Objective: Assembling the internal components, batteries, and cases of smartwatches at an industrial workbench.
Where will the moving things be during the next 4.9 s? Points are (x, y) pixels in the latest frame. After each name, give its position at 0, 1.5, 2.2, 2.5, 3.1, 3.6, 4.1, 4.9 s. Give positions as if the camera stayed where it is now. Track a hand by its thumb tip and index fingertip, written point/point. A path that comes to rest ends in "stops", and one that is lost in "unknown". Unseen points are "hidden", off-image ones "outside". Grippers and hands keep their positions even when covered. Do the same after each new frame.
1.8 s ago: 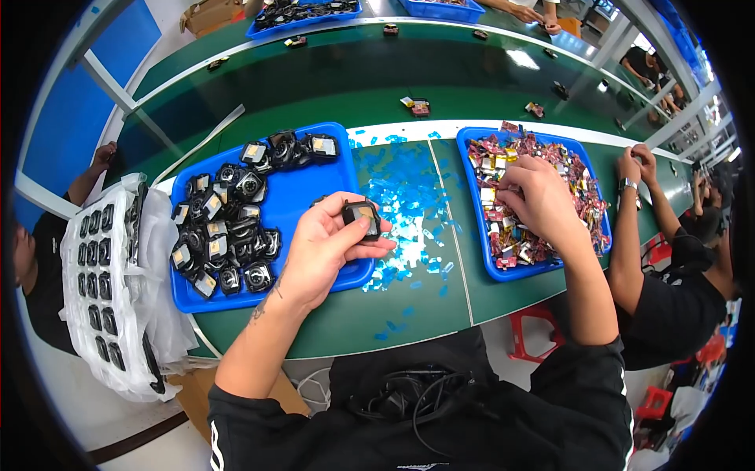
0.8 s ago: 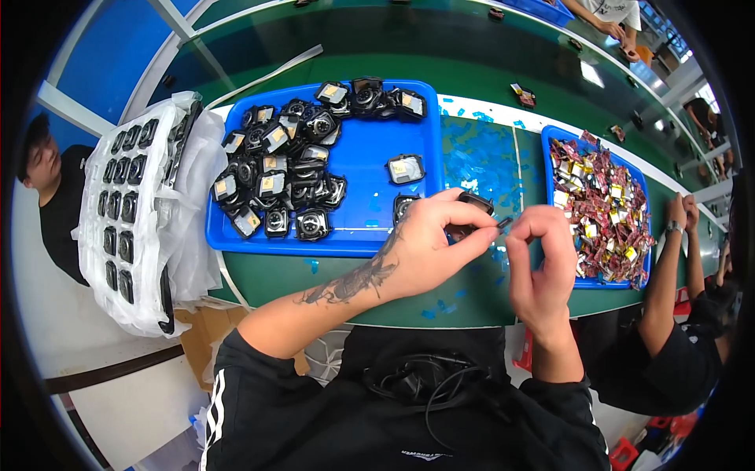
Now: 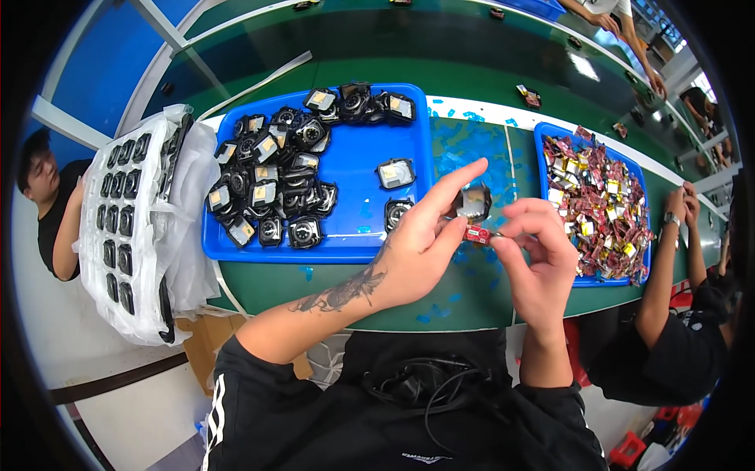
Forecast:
black smartwatch case: (473, 203) hidden (488, 217) (485, 204) (482, 254) (484, 240) (483, 243) (480, 229)
red circuit board with battery: (478, 235) (483, 252) (487, 253) (487, 245) (503, 276) (495, 271) (490, 263) (489, 250)
right hand: (494, 237)/(504, 227) (492, 235)/(495, 225) (510, 235)/(528, 213) (499, 251)/(508, 227) (520, 261)/(516, 255) (511, 269)/(514, 261) (499, 258)/(523, 229) (492, 244)/(504, 215)

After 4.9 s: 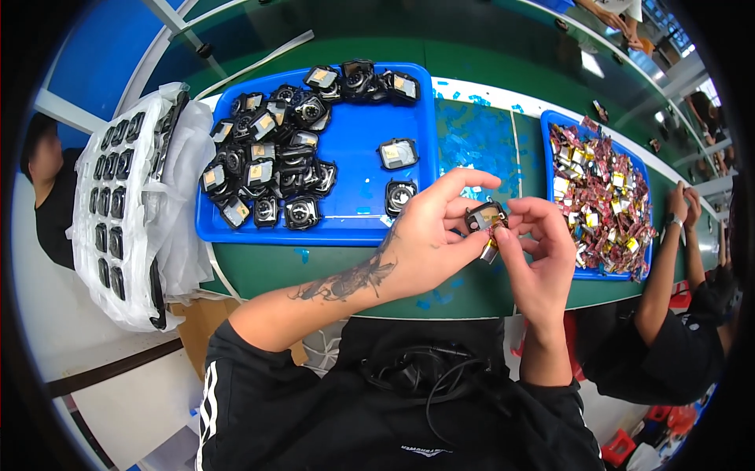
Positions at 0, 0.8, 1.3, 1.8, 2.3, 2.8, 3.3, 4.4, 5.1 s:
black smartwatch case: (485, 217) (461, 174) (450, 154) (452, 147) (500, 282) (481, 321) (460, 198) (455, 191) (453, 190)
red circuit board with battery: (493, 239) (473, 196) (465, 166) (465, 165) (481, 252) (488, 348) (476, 217) (476, 206) (473, 204)
left hand: (485, 238)/(492, 186) (470, 190)/(463, 141) (461, 168)/(459, 127) (455, 155)/(462, 116) (491, 283)/(534, 267) (472, 340)/(513, 335) (462, 225)/(480, 178) (461, 211)/(475, 168) (459, 210)/(476, 167)

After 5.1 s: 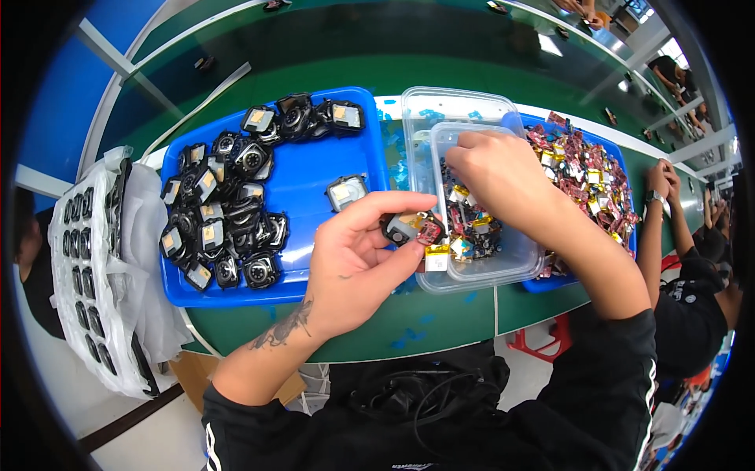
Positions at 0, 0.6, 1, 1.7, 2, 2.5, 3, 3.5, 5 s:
black smartwatch case: (408, 227) (415, 223) (420, 227) (424, 238) (422, 229) (429, 225) (435, 229) (441, 243) (524, 73)
red circuit board with battery: (432, 239) (430, 242) (427, 249) (442, 251) (441, 245) (444, 245) (450, 260) (457, 260) (534, 84)
left hand: (419, 247)/(430, 199) (427, 248)/(420, 175) (438, 254)/(423, 177) (439, 256)/(448, 226) (438, 254)/(453, 221) (438, 255)/(455, 220) (436, 263)/(462, 233) (445, 273)/(467, 237) (414, 229)/(399, 195)
right hand: (469, 173)/(469, 168) (472, 197)/(479, 186) (456, 225)/(452, 212) (464, 219)/(466, 216) (467, 217)/(471, 211) (472, 221)/(475, 217) (479, 235)/(481, 232) (487, 252)/(490, 224) (474, 72)/(477, 92)

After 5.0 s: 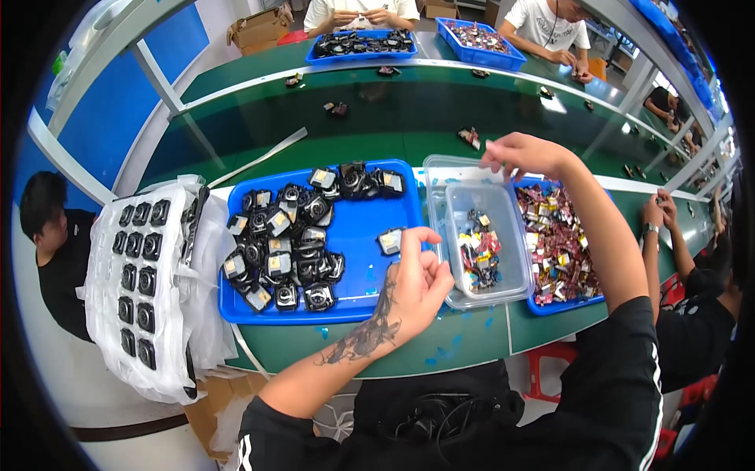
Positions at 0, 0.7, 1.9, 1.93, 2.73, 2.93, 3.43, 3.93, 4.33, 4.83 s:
clear plastic parts container: (478, 232) (504, 207) (528, 181) (528, 179) outside hidden hidden hidden hidden hidden
black smartwatch case: (390, 241) (390, 241) (390, 241) (390, 241) (390, 241) (390, 241) (390, 241) (397, 229) (403, 218) (457, 236)
left hand: (444, 269)/(434, 243) (424, 152)/(465, 146) (492, 248)/(496, 233) (495, 254)/(498, 238) (498, 263)/(496, 255) (509, 266)/(486, 268) (511, 273)/(502, 268) (395, 189)/(392, 172) (387, 182)/(367, 165) (449, 225)/(458, 221)
right hand: (486, 147)/(490, 163) (510, 138)/(516, 153) (546, 123)/(549, 139) (542, 122)/(545, 138) unknown

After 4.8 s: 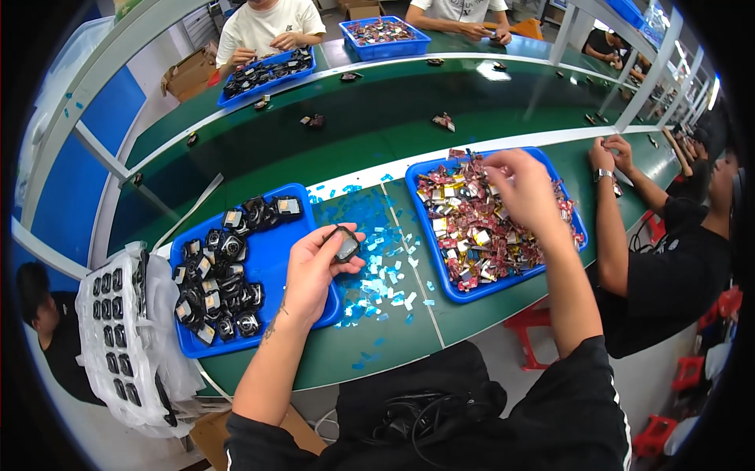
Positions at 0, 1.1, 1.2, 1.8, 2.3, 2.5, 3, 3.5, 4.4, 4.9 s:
black smartwatch case: (342, 244) (365, 254) (363, 256) (374, 267) (377, 269) (372, 261) (359, 252) (357, 252) (329, 238) (340, 237)
red circuit board with battery: hidden (409, 284) (411, 284) (415, 285) (420, 282) (415, 289) (414, 259) (412, 263) (391, 288) (391, 288)
left hand: (339, 234)/(353, 226) (399, 284)/(399, 266) (398, 283)/(398, 269) (397, 285)/(393, 272) (397, 284)/(394, 275) (403, 287)/(397, 276) (389, 263)/(391, 256) (384, 263)/(389, 253) (342, 235)/(337, 213) (374, 254)/(375, 247)
right hand: (488, 173)/(489, 168) (410, 263)/(407, 254) (407, 263)/(404, 253) (404, 263)/(407, 272) (406, 263)/(411, 276) (408, 244)/(408, 241) (402, 242)/(400, 236) (403, 249)/(395, 238) (413, 260)/(406, 251) (411, 268)/(407, 261)

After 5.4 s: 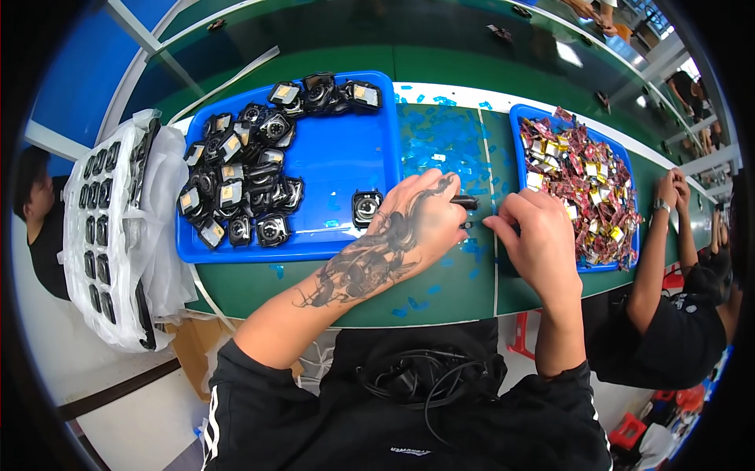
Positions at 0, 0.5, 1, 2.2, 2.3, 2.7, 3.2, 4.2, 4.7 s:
black smartwatch case: (464, 203) (458, 183) (452, 174) (446, 169) (445, 169) (443, 170) (458, 173) (489, 174) (491, 177)
red circuit board with battery: (464, 230) (465, 230) (466, 229) (470, 218) (469, 219) (474, 219) (505, 206) (487, 206) (488, 208)
left hand: (461, 233)/(456, 220) (466, 222)/(459, 214) (483, 209)/(481, 210) (480, 192)/(482, 193) (479, 192)/(481, 194) (482, 199)/(483, 197) (470, 188)/(472, 149) (477, 195)/(488, 161) (478, 201)/(490, 165)
right hand: (500, 222)/(506, 217) (509, 220)/(513, 204) (507, 211)/(512, 184) (497, 207)/(511, 194) (494, 208)/(505, 199) (499, 215)/(506, 214) (527, 194)/(528, 178) (494, 195)/(500, 187) (495, 197)/(499, 187)

